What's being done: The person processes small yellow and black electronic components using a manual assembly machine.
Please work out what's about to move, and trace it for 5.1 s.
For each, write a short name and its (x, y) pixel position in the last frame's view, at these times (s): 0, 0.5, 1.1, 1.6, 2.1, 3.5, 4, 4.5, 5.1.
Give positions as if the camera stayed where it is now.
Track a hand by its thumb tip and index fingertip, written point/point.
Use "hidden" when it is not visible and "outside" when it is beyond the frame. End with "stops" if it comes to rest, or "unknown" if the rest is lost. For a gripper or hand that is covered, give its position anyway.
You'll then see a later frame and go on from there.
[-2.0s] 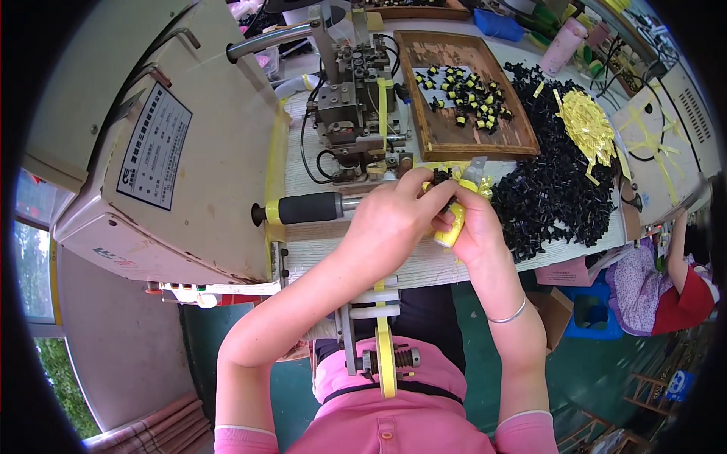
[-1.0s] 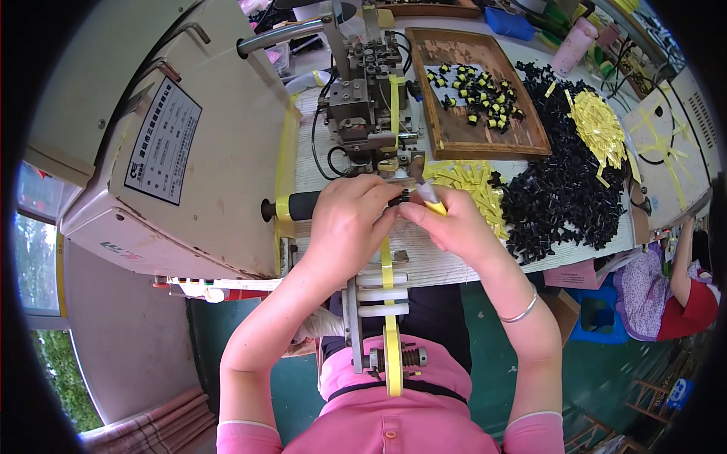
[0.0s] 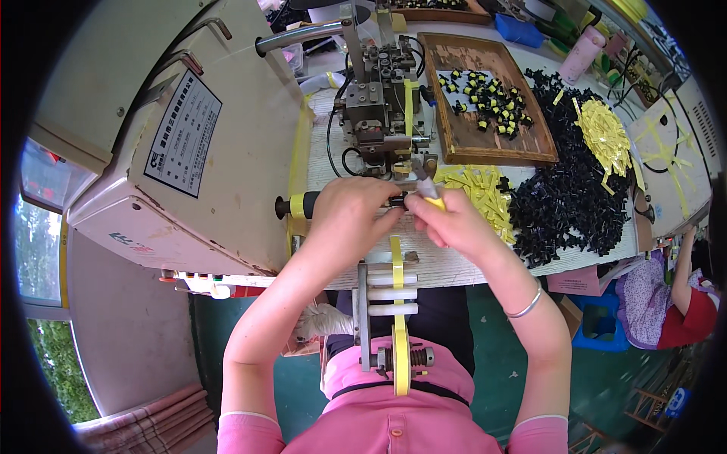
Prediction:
yellow utility knife: (432, 197) (459, 112) (466, 181) (453, 208) (452, 221) (447, 198) (449, 198) (445, 211) (438, 233)
right hand: (407, 200)/(409, 204) (428, 95)/(424, 101) (436, 165)/(433, 163) (426, 201)/(426, 201) (417, 216)/(412, 220) (419, 197)/(423, 199) (423, 195)/(428, 198) (432, 212)/(432, 207) (421, 207)/(415, 229)

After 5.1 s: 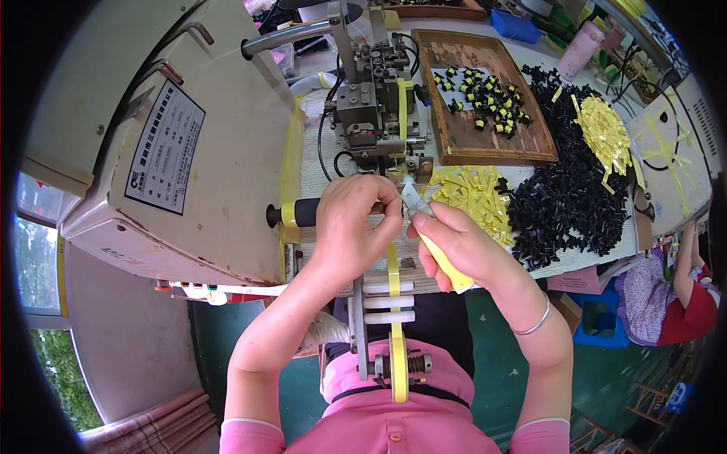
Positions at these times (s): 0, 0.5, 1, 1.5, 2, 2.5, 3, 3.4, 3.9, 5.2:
yellow utility knife: (434, 238) (430, 237) (442, 233) (478, 231) (436, 246) (441, 234) (420, 206) (426, 182) (415, 225) (453, 198)
yellow tape from roll: (394, 284) (394, 284) (394, 284) (398, 276) (398, 279) (402, 274) (398, 269) stops
left hand: (392, 206)/(386, 201) (388, 203)/(375, 209) (373, 225)/(375, 209) (386, 258)/(379, 258) (398, 251)/(395, 243) (391, 196)/(388, 194) (386, 230)/(385, 223) (387, 231)/(384, 224) (385, 229)/(382, 223) (391, 210)/(389, 204)
right hand: (416, 212)/(411, 234) (411, 209)/(408, 231) (424, 211)/(416, 230) (440, 226)/(438, 239) (406, 245)/(404, 229) (420, 235)/(424, 227) (401, 204)/(402, 202) (395, 196)/(399, 197) (405, 214)/(402, 204) (417, 197)/(419, 201)

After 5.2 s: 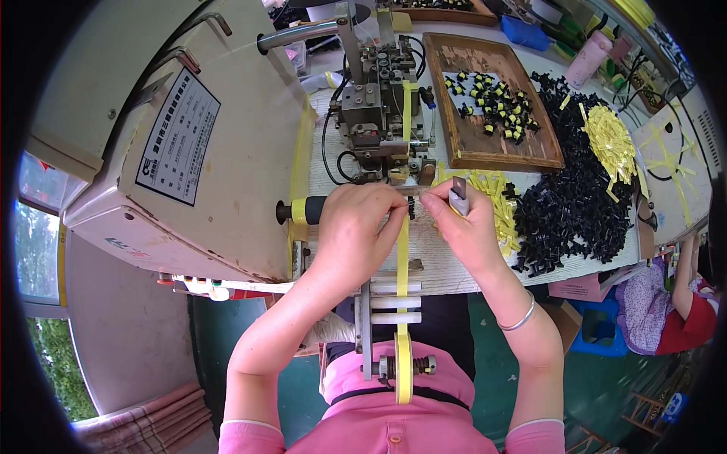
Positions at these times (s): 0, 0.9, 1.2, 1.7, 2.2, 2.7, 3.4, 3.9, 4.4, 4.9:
yellow utility knife: (459, 202) (456, 198) (450, 212) (437, 255) (428, 255) (426, 255) (413, 258) (418, 252) (422, 256) (412, 263)
yellow tape from roll: (402, 269) (402, 268) (402, 269) (403, 269) (403, 269) (402, 270) (402, 228) (401, 229) (404, 321) (404, 330)
left hand: (397, 212)/(396, 206) (394, 221)/(399, 206) (406, 217)/(402, 204) (401, 212)/(399, 209) (399, 212)/(398, 207) (399, 209)/(396, 206) (398, 203)/(397, 195) (396, 207)/(395, 198) (405, 203)/(404, 200) (422, 223)/(417, 220)
right hand: (424, 200)/(426, 203) (423, 200)/(428, 208) (417, 208)/(423, 213) (430, 234)/(416, 249) (419, 228)/(410, 253) (420, 228)/(411, 254) (409, 226)/(395, 253) (425, 210)/(402, 232) (421, 229)/(403, 248) (411, 225)/(391, 247)

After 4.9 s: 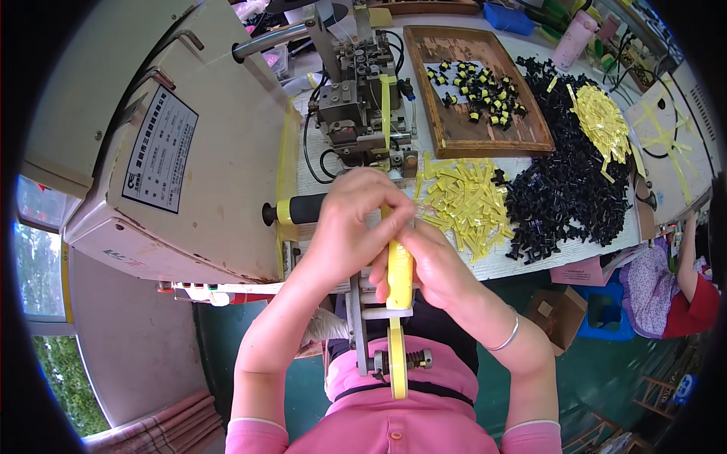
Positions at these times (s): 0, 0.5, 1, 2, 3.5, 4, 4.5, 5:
yellow utility knife: (400, 257) (416, 250) (446, 170) (467, 174) (460, 225) (438, 230) (424, 226) (426, 227)
yellow tape from roll: (395, 325) (392, 268) (389, 268) (389, 269) (389, 278) (388, 269) stops
short yellow tape strip: hidden hidden hidden (449, 170) (412, 219) (404, 227) hidden hidden
left hand: (407, 216)/(402, 213) (363, 196)/(355, 203) (364, 203)/(361, 202) (387, 223)/(380, 222) (407, 220)/(407, 220) (364, 214)/(376, 198) (367, 215)/(380, 196) (372, 215)/(381, 195)
right hand: (397, 219)/(378, 242) (386, 255)/(408, 248) (466, 187)/(461, 175) (463, 178)/(468, 170) (418, 230)/(419, 227) (407, 236)/(405, 236) (395, 229)/(390, 228) (394, 229)/(391, 227)

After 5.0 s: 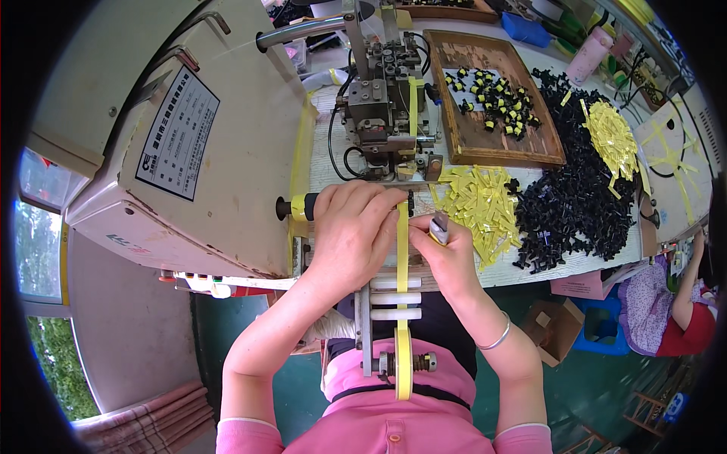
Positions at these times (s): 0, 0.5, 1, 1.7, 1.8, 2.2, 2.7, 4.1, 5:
yellow utility knife: (438, 230) (457, 225) (454, 212) (451, 218) (450, 220) (451, 239) (420, 263) (434, 229) (413, 232)
left hand: (388, 215)/(399, 196) (391, 205)/(391, 202) (399, 205)/(400, 194) (398, 207)/(394, 194) (400, 214)/(399, 202) (398, 215)/(398, 211) (397, 213)/(395, 205) (394, 232)/(398, 188) (371, 215)/(374, 188)
right hand: (407, 231)/(404, 229) (423, 219)/(421, 217) (423, 209)/(423, 211) (420, 215)/(422, 220) (420, 213)/(423, 216) (445, 231)/(434, 229) (414, 238)/(407, 258) (440, 240)/(439, 222) (408, 225)/(407, 204)

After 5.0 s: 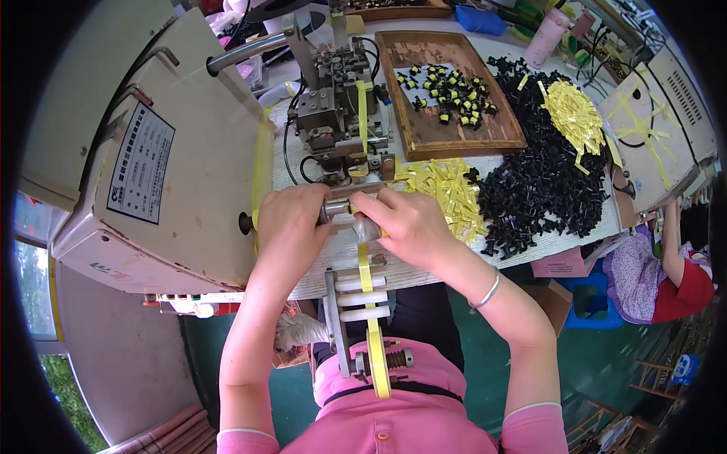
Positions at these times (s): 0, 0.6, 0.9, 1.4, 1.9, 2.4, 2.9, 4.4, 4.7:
yellow utility knife: (375, 230) (468, 172) (482, 152) (430, 195) (406, 194) (419, 160) (419, 108) (419, 195) (417, 203)
black plastic bobbin: hidden hidden (469, 158) (394, 192) (369, 198) (365, 205) stops
left hand: (333, 219)/(332, 193) (325, 219)/(326, 199) (338, 216)/(335, 195) (378, 209)/(376, 191) (360, 213)/(354, 190) (362, 214)/(357, 197) (360, 215)/(355, 201) (360, 214)/(353, 203) (358, 215)/(349, 205)
right hand: (369, 224)/(365, 204) (472, 176)/(477, 168) (470, 157)/(479, 151) (407, 186)/(404, 193) (378, 194)/(381, 194) (383, 158)/(388, 161) (390, 89)/(379, 90) (385, 184)/(382, 188) (390, 198)/(389, 202)

